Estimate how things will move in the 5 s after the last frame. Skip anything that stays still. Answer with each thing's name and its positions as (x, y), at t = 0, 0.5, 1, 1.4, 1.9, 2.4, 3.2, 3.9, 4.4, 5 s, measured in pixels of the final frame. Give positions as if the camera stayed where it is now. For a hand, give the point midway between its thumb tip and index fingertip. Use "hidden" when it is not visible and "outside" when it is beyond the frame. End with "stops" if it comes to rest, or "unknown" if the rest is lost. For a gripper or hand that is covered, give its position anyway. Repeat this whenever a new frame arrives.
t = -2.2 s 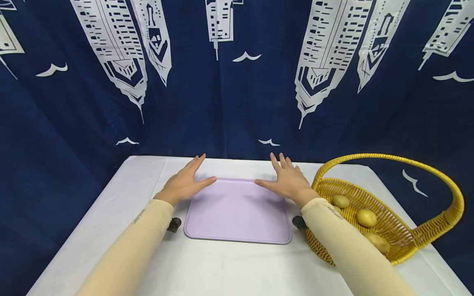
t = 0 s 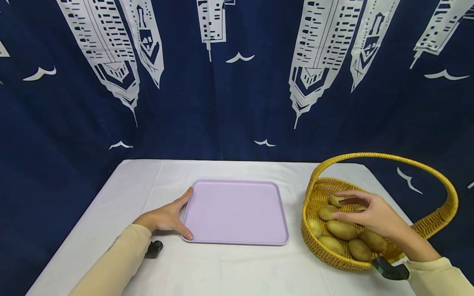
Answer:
long yellow potato: (341, 229) (341, 229) (341, 229) (341, 229) (341, 229) (341, 229) (344, 222) (343, 213) (332, 210) (296, 202)
right hand: (340, 205) (356, 211) (351, 218) (346, 224) (345, 229) (343, 231) (346, 225) (345, 215) (334, 211) (299, 204)

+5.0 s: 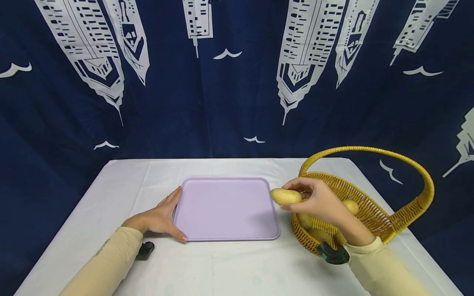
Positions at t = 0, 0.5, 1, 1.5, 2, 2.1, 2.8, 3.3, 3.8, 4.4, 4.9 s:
long yellow potato: (286, 197) (255, 192) (230, 193) (215, 190) (205, 189) (203, 189) (196, 190) stops
right hand: (288, 199) (257, 195) (233, 195) (218, 191) (207, 190) (206, 190) (199, 190) (205, 178) (216, 189) (264, 203) (310, 198)

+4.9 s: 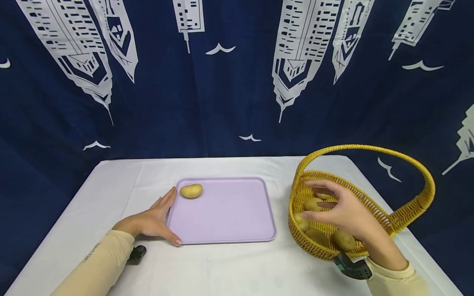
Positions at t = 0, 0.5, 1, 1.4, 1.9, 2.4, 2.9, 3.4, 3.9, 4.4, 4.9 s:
oval yellow potato: (314, 205) (314, 205) (314, 205) (314, 205) (314, 205) (314, 205) (315, 203) (319, 198) (317, 197) (293, 195) (266, 193)
right hand: (307, 199) (327, 193) (325, 194) (320, 197) (317, 205) (315, 207) (316, 204) (321, 198) (318, 197) (296, 196) (269, 195)

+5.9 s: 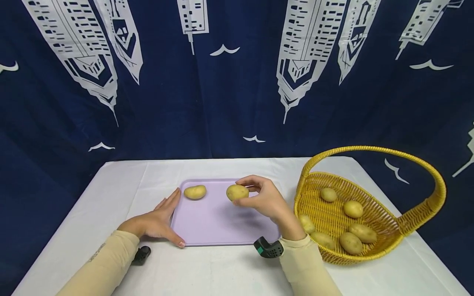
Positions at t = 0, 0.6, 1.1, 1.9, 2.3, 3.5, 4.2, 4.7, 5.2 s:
oval yellow potato: (238, 193) (229, 190) (219, 190) stops
right hand: (240, 194) (232, 190) (222, 189) (219, 191) (223, 189) (283, 180) (318, 201) (317, 215) (315, 220)

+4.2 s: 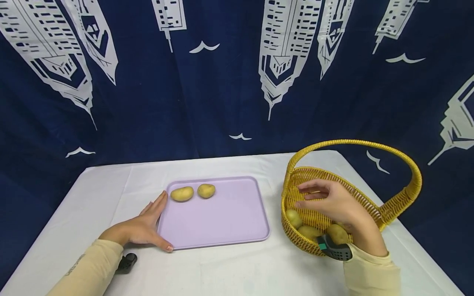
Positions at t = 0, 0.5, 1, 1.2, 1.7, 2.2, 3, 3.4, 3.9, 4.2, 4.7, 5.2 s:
round pale yellow potato: (293, 219) (293, 219) (293, 219) (293, 219) (293, 219) (294, 218) (295, 209) (297, 203) (283, 199) (270, 199) (246, 198) (234, 197)
right hand: (302, 196) (303, 210) (301, 215) (300, 217) (297, 219) (295, 219) (296, 209) (297, 202) (284, 199) (270, 198) (247, 198) (235, 197)

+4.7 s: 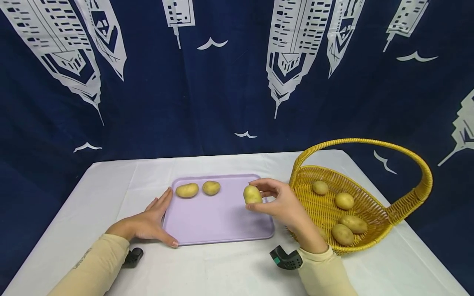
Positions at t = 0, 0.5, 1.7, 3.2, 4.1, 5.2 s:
round pale yellow potato: (253, 196) (240, 194) (231, 187) stops
right hand: (253, 196) (241, 195) (234, 187) (234, 184) (238, 183) (303, 210)

